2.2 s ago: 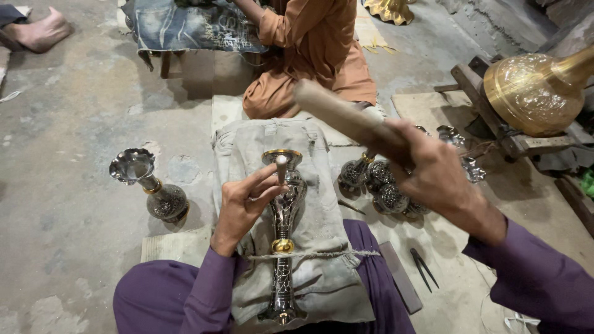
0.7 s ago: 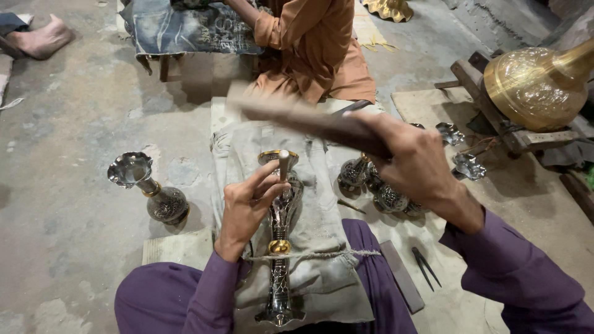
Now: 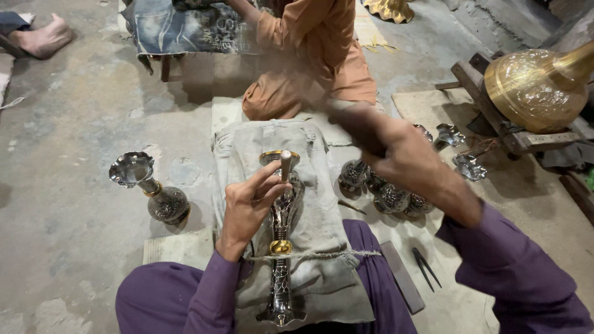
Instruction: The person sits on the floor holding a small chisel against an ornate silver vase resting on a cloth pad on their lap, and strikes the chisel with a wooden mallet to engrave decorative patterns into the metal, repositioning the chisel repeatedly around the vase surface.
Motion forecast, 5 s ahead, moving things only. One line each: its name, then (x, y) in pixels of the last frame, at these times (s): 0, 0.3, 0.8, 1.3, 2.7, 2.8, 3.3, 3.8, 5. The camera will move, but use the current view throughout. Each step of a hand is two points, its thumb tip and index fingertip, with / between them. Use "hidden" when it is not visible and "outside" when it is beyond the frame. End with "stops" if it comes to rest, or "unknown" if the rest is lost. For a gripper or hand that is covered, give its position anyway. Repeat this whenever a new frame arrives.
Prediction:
flat wooden mallet: (334, 108) (329, 111) (336, 90) (314, 129) outside (255, 327) (387, 218) (360, 165) (360, 140)
small chisel: (285, 166) (286, 166) (288, 168) (289, 170) (254, 258) (261, 257) (293, 184) (303, 187) (305, 186)
left hand: (285, 187)/(280, 160) (285, 187)/(282, 162) (285, 187)/(282, 161) (287, 190)/(285, 162) (273, 274)/(256, 252) (271, 267)/(255, 244) (294, 200)/(292, 171) (296, 201)/(298, 178) (297, 201)/(299, 178)
right hand: (357, 144)/(344, 123) (357, 142)/(342, 122) (352, 144)/(343, 118) (357, 152)/(347, 129) (311, 333)/(303, 312) outside/(314, 314) (337, 268)/(345, 257) (362, 209)/(373, 191) (373, 190)/(377, 168)

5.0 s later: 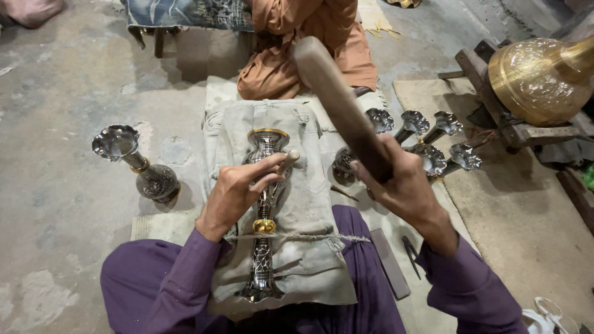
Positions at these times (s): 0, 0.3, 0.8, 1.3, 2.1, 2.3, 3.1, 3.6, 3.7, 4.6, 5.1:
flat wooden mallet: (348, 116) (334, 143) (343, 126) (354, 109) (316, 122) (307, 139) (311, 129) (306, 138) (347, 103) (328, 106) (316, 134)
small chisel: (289, 162) (288, 163) (287, 160) (286, 159) (285, 159) (285, 160) (285, 157) (284, 162) (283, 162) (277, 167) (278, 168)
right hand: (359, 169)/(364, 147) (362, 174)/(363, 146) (361, 172)/(363, 146) (356, 158)/(363, 140) (356, 157)/(361, 129) (361, 161)/(360, 137) (365, 155)/(359, 120) (366, 153)/(354, 125) (364, 155)/(365, 118) (355, 157)/(354, 120) (363, 160)/(361, 124)

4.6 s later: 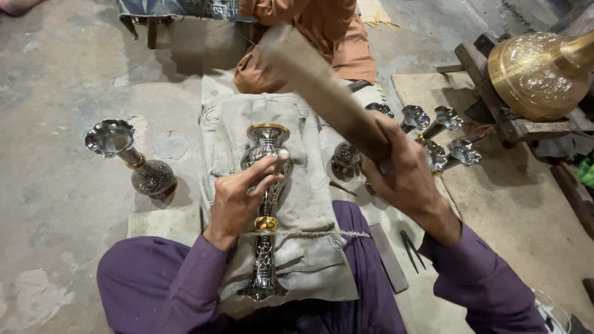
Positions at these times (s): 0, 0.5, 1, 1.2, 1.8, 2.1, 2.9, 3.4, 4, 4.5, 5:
flat wooden mallet: (334, 100) (321, 129) (306, 138) (303, 142) (305, 139) (305, 137) (315, 132) (301, 143) (308, 128) (413, 181) (365, 134)
small chisel: (280, 162) (282, 163) (281, 163) (282, 164) (283, 162) (283, 161) (284, 164) (282, 166) (283, 165) (264, 151) (291, 159)
left hand: (274, 177)/(274, 153) (274, 178)/(276, 153) (275, 178)/(276, 154) (275, 178)/(275, 153) (275, 179)/(277, 152) (276, 178)/(278, 151) (276, 181)/(277, 154) (276, 182)/(275, 154) (276, 183)/(275, 156) (268, 172)/(261, 139) (283, 174)/(286, 150)
right hand: (361, 153)/(362, 114) (368, 155)/(368, 119) (368, 151)/(360, 125) (365, 154)/(359, 126) (373, 151)/(361, 125) (374, 147)/(363, 124) (377, 153)/(366, 122) (363, 153)/(349, 122) (356, 154)/(349, 116) (351, 239)/(363, 219) (373, 197)/(377, 173)

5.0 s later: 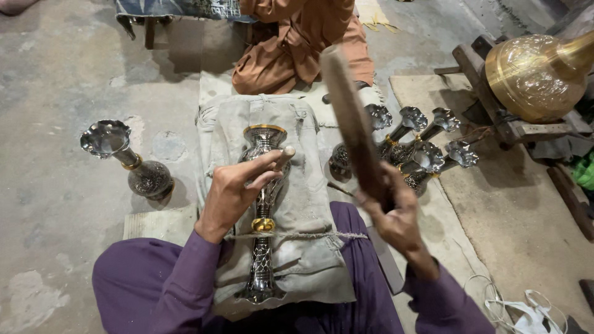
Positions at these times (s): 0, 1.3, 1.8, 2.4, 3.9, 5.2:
flat wooden mallet: (356, 135) (358, 123) (343, 142) (327, 166) (366, 156) (388, 160)
small chisel: (283, 159) (281, 161) (260, 159) (297, 158) (297, 156) (294, 150)
left hand: (276, 173)/(278, 150) (272, 175)/(274, 152) (264, 167)/(263, 142) (281, 174)/(298, 146) (281, 174)/(296, 145) (279, 170)/(289, 142)
right hand: (364, 196)/(368, 172) (376, 163)/(376, 127) (382, 165)/(377, 129) (352, 196)/(348, 159) (391, 170)/(394, 140) (383, 170)/(384, 149)

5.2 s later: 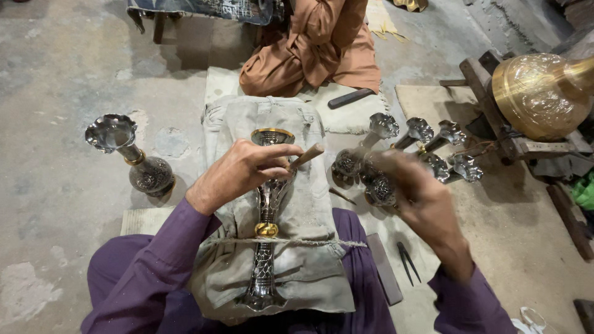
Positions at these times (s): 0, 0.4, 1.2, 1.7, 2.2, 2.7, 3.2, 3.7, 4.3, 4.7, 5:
flat wooden mallet: (399, 172) (378, 160) (376, 158) (419, 158) (424, 147) (411, 165) (371, 172) (376, 186) (363, 233) (406, 188) (402, 199)
small chisel: (306, 157) (309, 157) (307, 155) (307, 155) (306, 154) (307, 158) (307, 161) (296, 161) (96, 303) (146, 279) (225, 241)
thin pale rope: (291, 241) (291, 241) (291, 241) (291, 241) (291, 241) (291, 241) (291, 241) (291, 241) (291, 241) (286, 230) (278, 231)
left hand: (289, 177)/(301, 148) (291, 178)/(305, 150) (291, 174)/(304, 146) (290, 175)/(303, 146) (289, 175)/(301, 147) (289, 176)/(304, 149) (289, 176)/(305, 150) (279, 167)/(296, 148) (121, 293)/(107, 289) (178, 280)/(169, 261) (236, 256)/(233, 230)
right hand: (394, 181)/(396, 160) (407, 179)/(403, 149) (406, 177)/(403, 147) (402, 174)/(408, 147) (399, 174)/(404, 148) (398, 179)/(403, 156) (397, 195)/(393, 167) (398, 212)/(396, 188) (359, 261)/(373, 236) (402, 224)/(415, 187) (397, 232)/(403, 198)

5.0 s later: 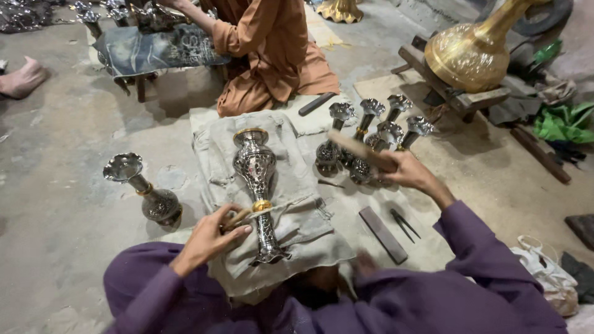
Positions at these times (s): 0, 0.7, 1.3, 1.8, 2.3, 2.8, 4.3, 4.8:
flat wooden mallet: (366, 153) (401, 223) (405, 208) (401, 190) (410, 212) (400, 216) (407, 220) (410, 239)
small chisel: (236, 220) (240, 213) (245, 213) (246, 217) (238, 219) (203, 222) (99, 295) (212, 186)
thin pale rope: (277, 206) (285, 199) (286, 199) (288, 195) (288, 187) (259, 188) (241, 184) (241, 184)
left hand: (247, 228)/(240, 211) (254, 225)/(241, 210) (250, 224)/(240, 208) (250, 223)/(242, 198) (251, 222)/(235, 207) (203, 213)/(203, 205) (123, 267)/(101, 270) (221, 183)/(208, 176)
right hand: (369, 178)/(367, 153) (393, 235)/(397, 217) (393, 224)/(396, 205) (388, 208)/(394, 188) (393, 219)/(402, 196) (392, 214)/(403, 200) (306, 250)/(290, 235) (397, 225)/(409, 206)

